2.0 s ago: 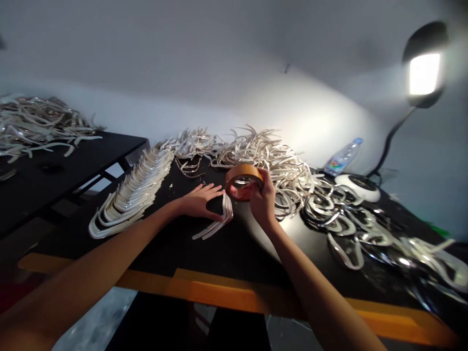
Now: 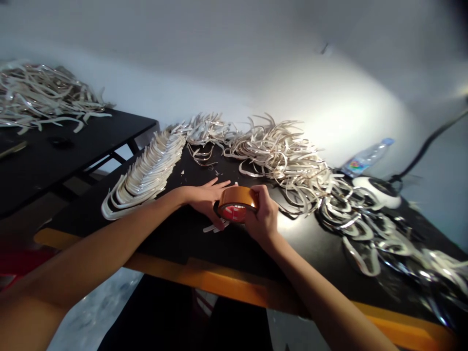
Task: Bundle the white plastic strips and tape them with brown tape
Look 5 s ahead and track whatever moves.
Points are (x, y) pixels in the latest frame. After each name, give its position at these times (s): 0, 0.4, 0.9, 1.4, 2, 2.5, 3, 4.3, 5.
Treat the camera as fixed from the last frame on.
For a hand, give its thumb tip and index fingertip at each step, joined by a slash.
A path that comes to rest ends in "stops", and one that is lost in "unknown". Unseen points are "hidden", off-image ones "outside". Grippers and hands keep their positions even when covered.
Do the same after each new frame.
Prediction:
roll of brown tape: (238, 204) (233, 205) (247, 196) (232, 204) (234, 205) (234, 204) (232, 207) (271, 185) (271, 185)
bunch of white plastic strips: (218, 226) (216, 228) (227, 219) (219, 227) (221, 226) (223, 224) (233, 184) (243, 199) (235, 195)
left hand: (220, 231)/(242, 202) (217, 235)/(240, 206) (226, 230)/(242, 197) (222, 233)/(238, 201) (224, 230)/(239, 195) (225, 233)/(240, 199) (220, 232)/(240, 193) (239, 197)/(235, 193) (239, 198)/(240, 196)
right hand: (247, 207)/(250, 197) (241, 208)/(241, 198) (255, 200)/(256, 190) (236, 206)/(241, 197) (239, 206)/(244, 198) (241, 206)/(244, 197) (242, 211)/(242, 200) (254, 186)/(251, 186) (238, 198)/(238, 191)

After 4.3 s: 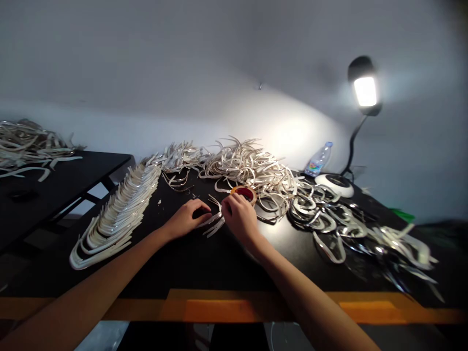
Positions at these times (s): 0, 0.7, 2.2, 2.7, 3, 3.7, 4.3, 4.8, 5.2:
bunch of white plastic strips: (218, 216) (211, 214) (213, 199) (211, 198) (211, 200) (213, 201) (217, 203) (215, 208) (215, 210)
left hand: (213, 215)/(211, 211) (214, 216)/(216, 213) (209, 209)/(207, 208) (210, 210)/(208, 212) (211, 211)/(211, 213) (213, 216)/(215, 214) (212, 218)/(211, 223) (212, 216)/(202, 226) (215, 223)/(208, 226)
right hand: (226, 202)/(224, 202) (213, 216)/(213, 209) (213, 209)/(213, 208) (211, 208)/(212, 210) (212, 207)/(213, 211) (213, 207)/(216, 212) (211, 210)/(217, 215) (216, 203)/(219, 210) (211, 209)/(216, 216)

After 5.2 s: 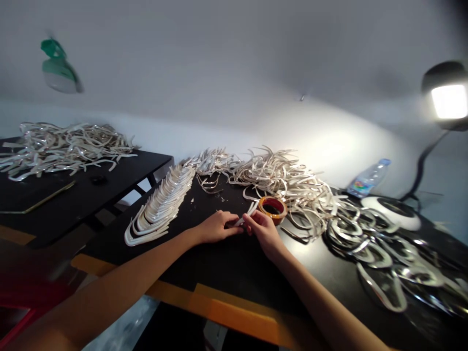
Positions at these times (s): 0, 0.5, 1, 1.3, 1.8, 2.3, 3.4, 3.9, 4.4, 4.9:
bunch of white plastic strips: (245, 216) (243, 217) (242, 211) (238, 218) (241, 203) stops
left hand: (243, 230)/(236, 231) (239, 230)/(231, 229) (236, 223)/(227, 230) (236, 226)/(227, 231) (235, 206)/(232, 210) (234, 209)/(233, 209) (239, 209)/(235, 213) (236, 211)/(234, 212) (233, 212)/(234, 200) (235, 212)/(234, 203)
right hand: (243, 215)/(246, 222) (242, 213)/(245, 223) (242, 215)/(250, 203) (246, 219)/(237, 212) (251, 210)/(248, 218) (250, 213)/(248, 215) (253, 211)/(254, 220) (251, 210)/(251, 217) (253, 209)/(250, 212) (252, 209)/(249, 211)

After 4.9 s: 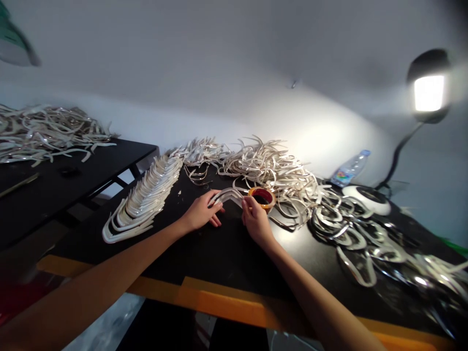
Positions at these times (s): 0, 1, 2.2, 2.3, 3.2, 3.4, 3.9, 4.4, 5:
bunch of white plastic strips: (228, 195) (220, 196) (223, 216) (223, 216) (198, 187) stops
bunch of white plastic strips: hidden hidden hidden hidden hidden hidden (232, 175) (230, 192) (231, 192)
left hand: (224, 204)/(224, 194) (222, 200)/(225, 202) (224, 216)/(222, 219) (224, 217)/(221, 221) (193, 186)/(200, 185) (195, 185)/(202, 184) (224, 198)/(227, 190) (227, 197)/(222, 191) (230, 204)/(226, 198)
right hand: (241, 200)/(238, 202) (234, 205)/(229, 197) (230, 217)/(225, 213) (230, 218)/(224, 214) (230, 216)/(223, 215) (230, 215)/(223, 215) (232, 207)/(233, 192) (236, 205)/(234, 208) (230, 209)/(228, 212)

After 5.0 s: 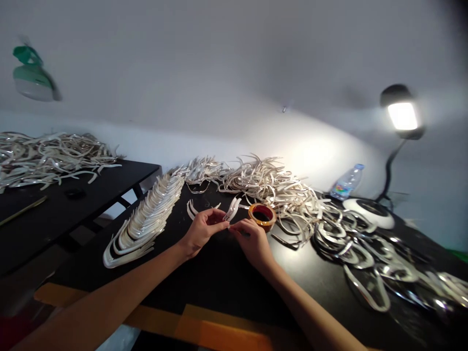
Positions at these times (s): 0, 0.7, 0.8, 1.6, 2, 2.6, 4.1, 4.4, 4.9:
bunch of white plastic strips: (231, 212) (239, 216) (238, 216) (242, 214) (246, 213) (237, 211) stops
left hand: (231, 224)/(227, 217) (233, 232)/(232, 227) (233, 231)/(232, 226) (215, 205)/(217, 205) (209, 190)/(209, 193) (228, 219)/(227, 222) (232, 225)/(235, 221) stops
right hand: (231, 229)/(230, 232) (233, 226)/(235, 228) (234, 226)/(235, 228) (236, 222)/(238, 225) (243, 219)/(242, 222) (238, 221)/(236, 222) (233, 225)/(229, 223) (234, 224)/(231, 221) (234, 223)/(233, 223)

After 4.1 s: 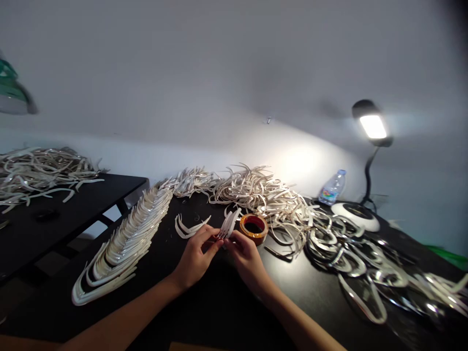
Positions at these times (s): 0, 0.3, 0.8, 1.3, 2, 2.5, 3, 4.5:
right hand: (223, 241)/(219, 239) (225, 240)/(221, 237) (224, 239)/(224, 239) (226, 238)/(228, 241) (231, 236)/(229, 239) (225, 238)/(223, 237) (226, 240)/(226, 238) (228, 238)/(232, 239)

